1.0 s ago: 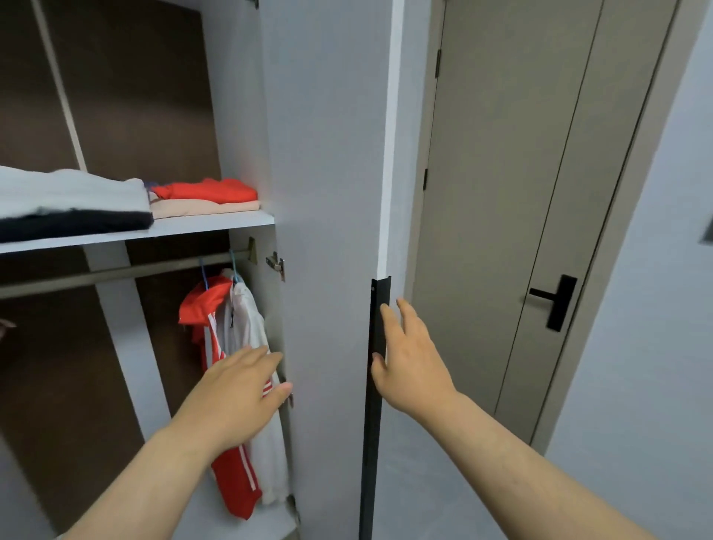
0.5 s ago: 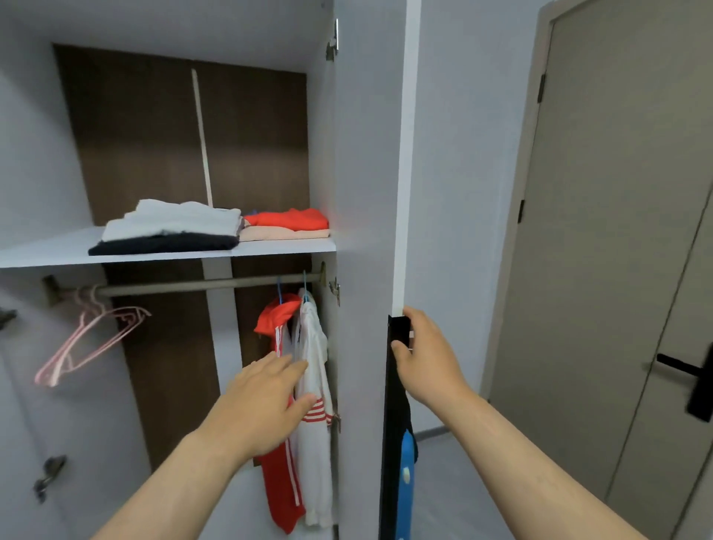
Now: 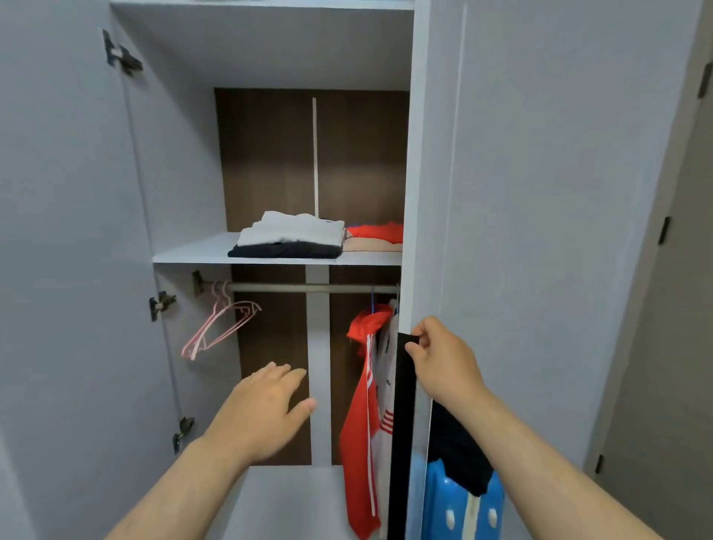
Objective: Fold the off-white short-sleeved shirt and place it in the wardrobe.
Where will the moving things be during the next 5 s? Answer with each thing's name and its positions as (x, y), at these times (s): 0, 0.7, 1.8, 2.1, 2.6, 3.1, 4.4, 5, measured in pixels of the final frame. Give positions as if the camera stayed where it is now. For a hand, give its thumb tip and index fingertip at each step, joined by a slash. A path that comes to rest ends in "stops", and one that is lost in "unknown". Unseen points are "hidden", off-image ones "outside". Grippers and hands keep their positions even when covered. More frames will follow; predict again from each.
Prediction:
white wardrobe door with black handle: (427, 267) (364, 257) (354, 255) (351, 261) (354, 248) (359, 238) (364, 200) (370, 202)
plain white wardrobe door: (76, 278) (76, 278) (99, 261) (133, 259) (193, 248) (201, 242) (206, 195) (207, 199)
left hand: (316, 392)/(308, 358) (79, 344)/(27, 309) (66, 297)/(74, 290) (135, 305)/(113, 266) (248, 295)/(224, 257) (262, 289)/(241, 255) (250, 279)/(242, 248) (257, 276)/(247, 248)
right hand: (409, 342)/(414, 344) (321, 315)/(324, 317) (302, 303)/(302, 303) (300, 300)/(301, 302) (299, 300)/(299, 305) (296, 297)/(297, 305) (320, 268)/(330, 235) (325, 272)/(334, 240)

